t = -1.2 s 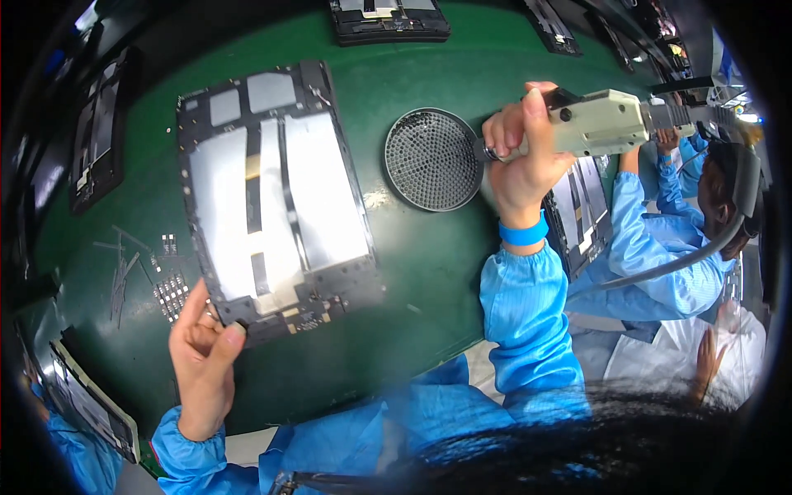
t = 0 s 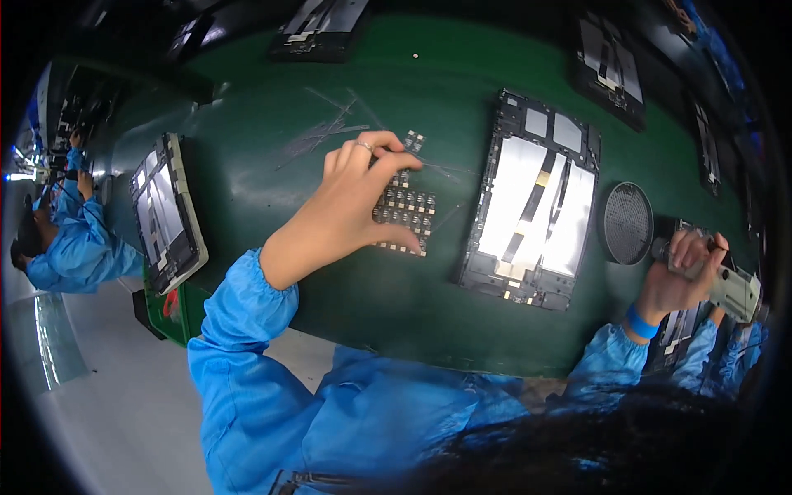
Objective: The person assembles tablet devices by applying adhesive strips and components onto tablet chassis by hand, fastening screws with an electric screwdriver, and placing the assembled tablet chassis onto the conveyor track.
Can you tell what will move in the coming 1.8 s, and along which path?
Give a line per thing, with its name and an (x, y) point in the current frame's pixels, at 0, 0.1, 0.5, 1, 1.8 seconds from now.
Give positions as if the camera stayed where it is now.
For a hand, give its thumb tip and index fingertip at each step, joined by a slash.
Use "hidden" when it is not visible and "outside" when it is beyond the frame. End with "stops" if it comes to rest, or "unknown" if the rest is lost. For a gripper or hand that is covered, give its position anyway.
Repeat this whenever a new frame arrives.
beige electric screwdriver: (724, 285) (721, 291) (696, 274) (694, 275) (629, 246)
left hand: (409, 243)/(415, 172) (402, 234)/(403, 165) (399, 185)/(393, 167) (415, 185)/(415, 175) (473, 240)/(464, 213)
right hand: (720, 256)/(714, 228) (716, 263)/(710, 231) (681, 252)/(674, 214) (670, 242)/(668, 214) (583, 214)/(589, 176)

